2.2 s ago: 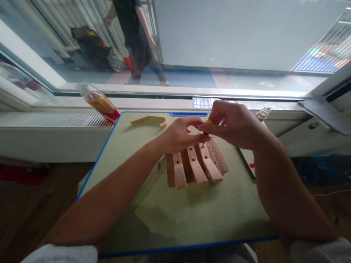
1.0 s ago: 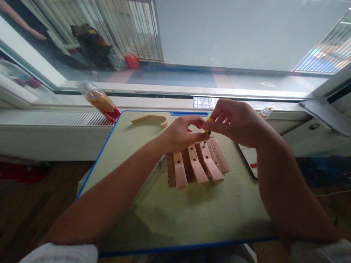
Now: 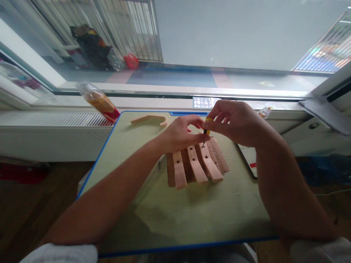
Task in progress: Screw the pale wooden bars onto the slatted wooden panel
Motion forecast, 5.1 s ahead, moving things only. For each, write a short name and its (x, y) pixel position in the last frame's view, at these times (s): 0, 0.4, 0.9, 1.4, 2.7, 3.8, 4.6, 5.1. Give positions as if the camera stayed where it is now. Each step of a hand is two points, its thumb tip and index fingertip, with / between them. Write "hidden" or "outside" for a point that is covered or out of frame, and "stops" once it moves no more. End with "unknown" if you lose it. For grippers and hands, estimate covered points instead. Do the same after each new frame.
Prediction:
left hand: (210, 138)/(208, 129) (210, 136)/(208, 131) (209, 136)/(208, 132) (202, 135)/(207, 127) (197, 137)/(207, 133) (198, 134)/(201, 135) (198, 135)/(202, 134) (208, 139)/(207, 130)

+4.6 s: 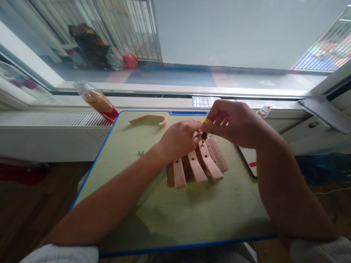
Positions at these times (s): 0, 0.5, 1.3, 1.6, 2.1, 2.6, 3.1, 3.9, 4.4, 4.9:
left hand: (197, 135)/(201, 134) (207, 139)/(206, 130) (208, 138)/(207, 131) (209, 139)/(208, 132) (209, 136)/(209, 132) (209, 139)/(208, 130) (209, 136)/(206, 131) stops
right hand: (200, 130)/(210, 126) (200, 125)/(215, 123) (202, 127)/(206, 125) (199, 129)/(211, 125) (209, 123)/(204, 122) (203, 127)/(209, 126) (198, 125)/(206, 119) (203, 126)/(210, 125) (202, 127)/(210, 123) (204, 125)/(207, 125)

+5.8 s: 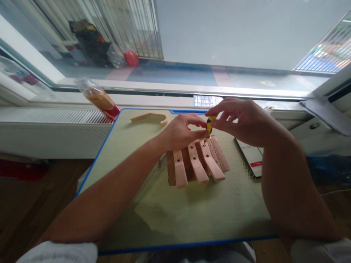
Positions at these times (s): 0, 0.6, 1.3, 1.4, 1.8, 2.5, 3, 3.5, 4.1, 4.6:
right hand: (210, 123)/(206, 118) (205, 123)/(215, 122) (208, 127)/(206, 123) (208, 127)/(207, 125) (205, 126)/(211, 125) (205, 126)/(208, 120) (211, 125)/(209, 123) (207, 125)/(213, 124) (203, 126)/(213, 123) (207, 125)/(209, 124)

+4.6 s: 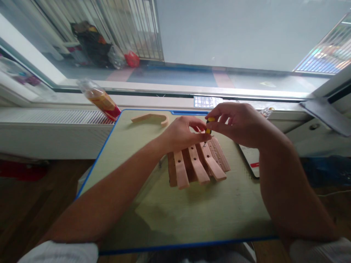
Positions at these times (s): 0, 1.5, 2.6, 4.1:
right hand: (207, 126)/(209, 125) (212, 124)/(212, 124) (208, 125)/(219, 124) (205, 125)/(211, 121)

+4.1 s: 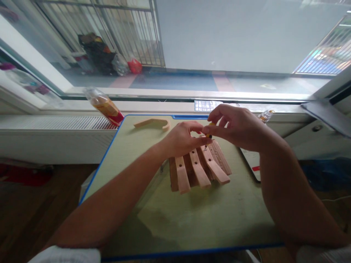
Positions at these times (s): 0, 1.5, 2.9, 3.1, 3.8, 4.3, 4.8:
right hand: (204, 130)/(210, 126) (212, 132)/(207, 128) (206, 132)/(215, 130) (206, 132)/(210, 127) (209, 131)/(215, 129) (206, 132)/(217, 129) (212, 131)/(208, 129)

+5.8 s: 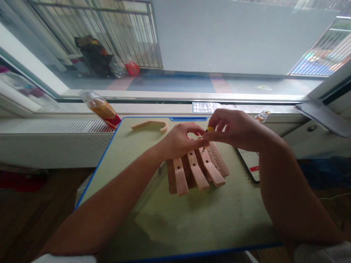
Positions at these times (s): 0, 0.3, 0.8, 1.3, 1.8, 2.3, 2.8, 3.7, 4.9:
left hand: (210, 143)/(208, 138) (210, 143)/(209, 139) (210, 143)/(208, 138) (211, 143)/(209, 137) (210, 143)/(210, 140) (211, 144)/(209, 138) (210, 143)/(208, 138) (210, 144)/(209, 140) (201, 144)/(209, 139)
right hand: (205, 136)/(211, 131) (212, 135)/(205, 131) (211, 134)/(210, 132) (206, 135)/(214, 132) (209, 135)/(205, 132) (206, 136)/(213, 134) (204, 138)/(213, 133) (207, 138)/(211, 135) (195, 133)/(221, 138)

